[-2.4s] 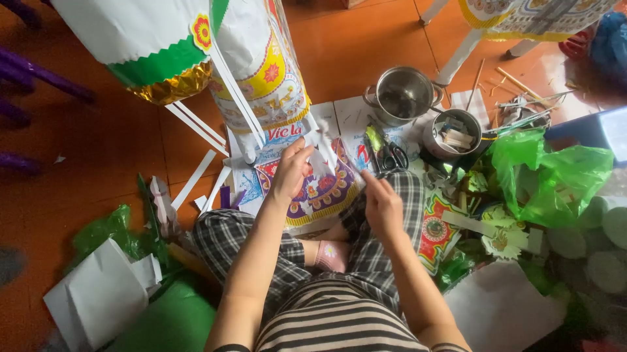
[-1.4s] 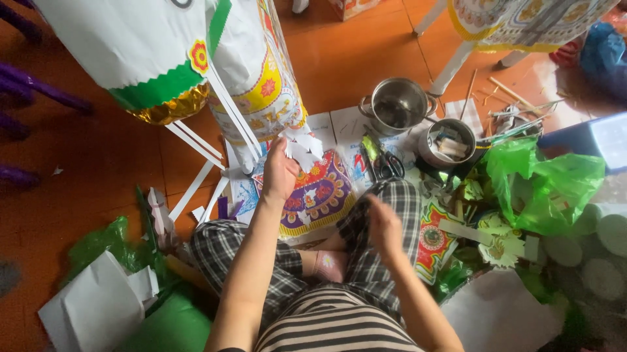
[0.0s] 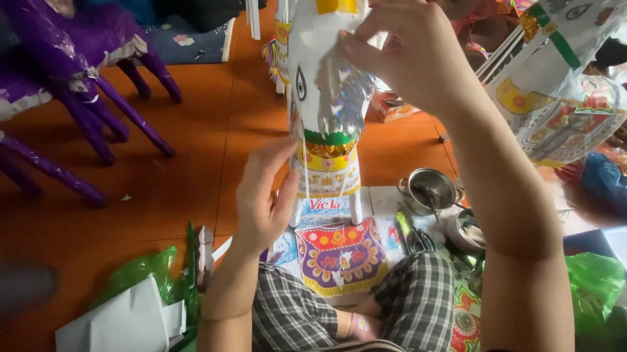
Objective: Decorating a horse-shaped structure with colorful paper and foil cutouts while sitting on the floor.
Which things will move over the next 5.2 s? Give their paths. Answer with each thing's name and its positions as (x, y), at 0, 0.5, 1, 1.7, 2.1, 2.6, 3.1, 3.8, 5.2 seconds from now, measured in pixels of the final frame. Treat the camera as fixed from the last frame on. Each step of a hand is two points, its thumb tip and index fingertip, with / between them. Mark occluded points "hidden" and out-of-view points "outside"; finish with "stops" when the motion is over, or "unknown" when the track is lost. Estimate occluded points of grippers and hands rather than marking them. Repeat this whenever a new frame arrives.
silver glitter foil cutout: (343, 86) (335, 72) (331, 69) (326, 62) (329, 60) (330, 69) (324, 70) stops
left hand: (298, 173)/(296, 145) (325, 120)/(328, 110) (323, 122)/(333, 100) (322, 120)/(336, 98) (317, 123)/(336, 102) (300, 132)/(318, 109) (305, 135)/(314, 114) (307, 136)/(317, 112) (324, 145)/(325, 115)
right hand: (348, 45)/(355, 49) (330, 42)/(342, 33) (332, 44)/(352, 3) (355, 99)/(351, 78) (354, 103)/(347, 89) (357, 100)/(359, 86) (344, 78)/(330, 15) (338, 100)/(315, 30) (298, 103)/(301, 48)

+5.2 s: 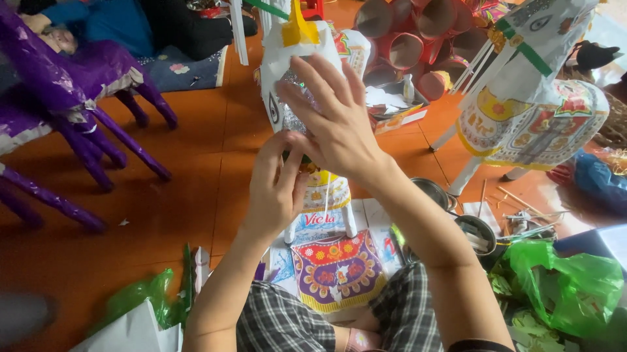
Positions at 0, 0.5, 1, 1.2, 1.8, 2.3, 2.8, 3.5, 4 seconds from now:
silver glitter foil cutout: (295, 106) (294, 101) (295, 98) (300, 130) stops
white decorated paper horse: (313, 152) (305, 148) (304, 149) (305, 148) (290, 148) (296, 122) (270, 155) stops
left hand: (308, 169)/(306, 143) (283, 143)/(277, 108) (288, 170)/(286, 141) (287, 171)/(285, 142) (277, 175)/(274, 139) (267, 175)/(262, 147) (224, 232)/(216, 211) (241, 283)/(242, 276) (242, 281)/(244, 277)
right hand: (279, 134)/(278, 84) (358, 133)/(333, 102) (323, 123)/(316, 86) (333, 87)/(318, 44) (314, 172)/(305, 128) (383, 213)/(382, 204) (406, 265)/(406, 261) (391, 260)/(394, 263) (391, 256)/(392, 255)

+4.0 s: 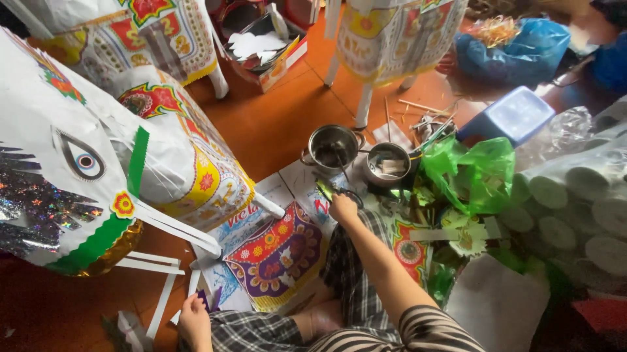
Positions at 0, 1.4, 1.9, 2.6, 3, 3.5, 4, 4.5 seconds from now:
white decorated paper horse: (142, 171) (172, 172) (174, 170) (190, 166) (193, 160) (190, 157) (159, 156) (159, 156)
small black-handled knife: hidden (14, 56) outside outside outside outside (267, 180) (328, 188)
left hand: (197, 302)/(199, 296) (103, 274)/(52, 205) (110, 262)/(57, 195) (124, 250)/(70, 187) (127, 245)/(76, 183) (121, 233)/(52, 183) (156, 264)/(118, 249) (238, 281)/(238, 276)
right hand: (335, 204)/(336, 202) outside/(62, 17) outside outside outside outside (311, 175)/(308, 176) (331, 210)/(325, 207)

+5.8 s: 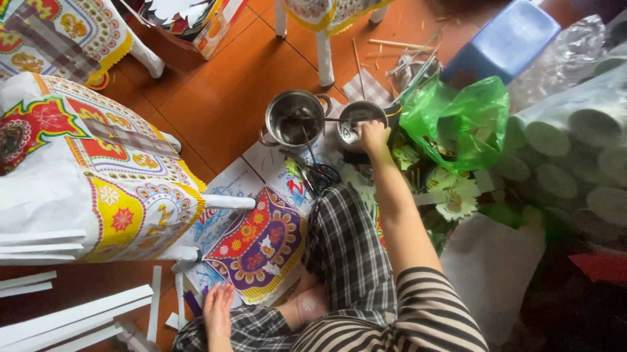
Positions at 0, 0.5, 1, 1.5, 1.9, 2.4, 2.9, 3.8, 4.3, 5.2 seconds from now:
thin glue brush: (309, 145) (309, 145) (309, 145) (309, 145) (309, 145) (309, 145) (309, 145) (309, 145) (297, 145) (298, 155)
white pointed paper ear: hidden hidden (367, 133) (315, 217) (291, 272) (276, 271) (270, 278) (278, 271) (272, 278) (272, 269)
left hand: (220, 289)/(221, 281) (222, 289)/(224, 281) (221, 292)/(223, 284) (261, 277)/(258, 263) (284, 281)/(290, 274) (271, 286)/(278, 279) (275, 285)/(279, 277) (269, 285)/(268, 277) (276, 286)/(276, 285) (268, 276)/(269, 268)
right hand: (363, 131)/(364, 128) (364, 126)/(365, 127) (376, 133)/(377, 133) (321, 220)/(323, 219) (315, 239)/(307, 241) (362, 130)/(359, 119) (274, 287)/(267, 277) (292, 270)/(288, 267) (281, 167)/(287, 162) (315, 165)/(314, 163)

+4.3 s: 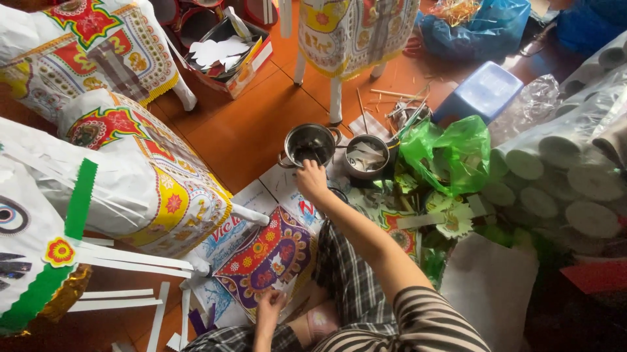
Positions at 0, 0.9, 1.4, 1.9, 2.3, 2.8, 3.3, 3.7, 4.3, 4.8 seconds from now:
thin glue brush: (310, 162) (310, 170) (310, 174) (312, 227) (281, 226) (287, 231) (294, 230) (277, 244) (265, 257) (285, 255)
white pointed paper ear: (281, 287) (280, 281) (280, 277) (274, 257) (272, 260) (252, 265) (237, 273) (223, 263) (228, 262) (236, 264)
white pointed paper ear: hidden hidden hidden hidden hidden (283, 254) (289, 245) (291, 241) (293, 236) (293, 236)
left hand: (285, 295)/(284, 295) (276, 287)/(277, 280) (275, 284)/(275, 282) (271, 267)/(270, 255) (275, 268)/(273, 261) (253, 272)/(249, 264) (231, 276)/(227, 269) (219, 270)/(236, 273) (238, 276)/(226, 264) (244, 275)/(236, 264)
right hand: (296, 179)/(301, 175) (326, 176)/(325, 175) (324, 190)/(319, 183) (296, 266)/(296, 263) (287, 271)/(293, 269) (288, 275)/(294, 276) (300, 266)/(300, 268) (299, 270)/(292, 262) (301, 257)/(282, 257) (302, 256)/(287, 255)

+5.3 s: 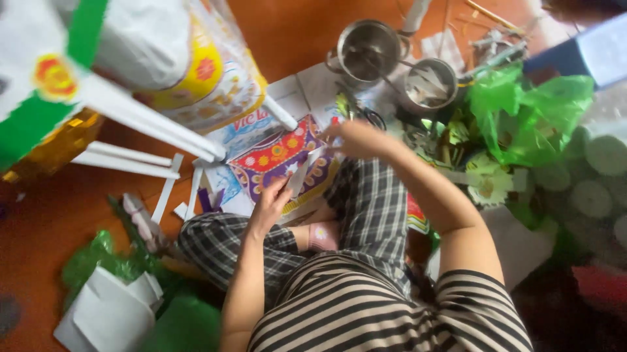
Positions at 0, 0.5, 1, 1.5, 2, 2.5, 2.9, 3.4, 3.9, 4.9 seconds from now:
thin glue brush: (333, 122) (378, 77) stops
white pointed paper ear: (297, 179) (313, 195) (325, 192) (320, 181) (315, 179) (318, 163) (294, 172) (301, 174) (335, 164) (293, 174)
small gold foil scrap: hidden hidden hidden hidden hidden (443, 142) (456, 149) (456, 137) (350, 148) (298, 169)
left hand: (292, 190)/(297, 178) (306, 205)/(310, 194) (316, 202)/(322, 191) (314, 195)/(316, 176) (309, 193)/(311, 177) (311, 173)/(318, 165) (290, 180)/(300, 171) (296, 186)/(305, 175) (324, 177)/(335, 162) (293, 189)/(293, 169)
right hand: (327, 152)/(322, 142) (332, 183)/(333, 173) (364, 173)/(362, 170) (445, 135)/(449, 131) (466, 132)/(467, 129) (451, 135)/(454, 134) (468, 145)/(464, 153) (465, 132)/(465, 132) (345, 156)/(346, 153) (298, 171)/(296, 166)

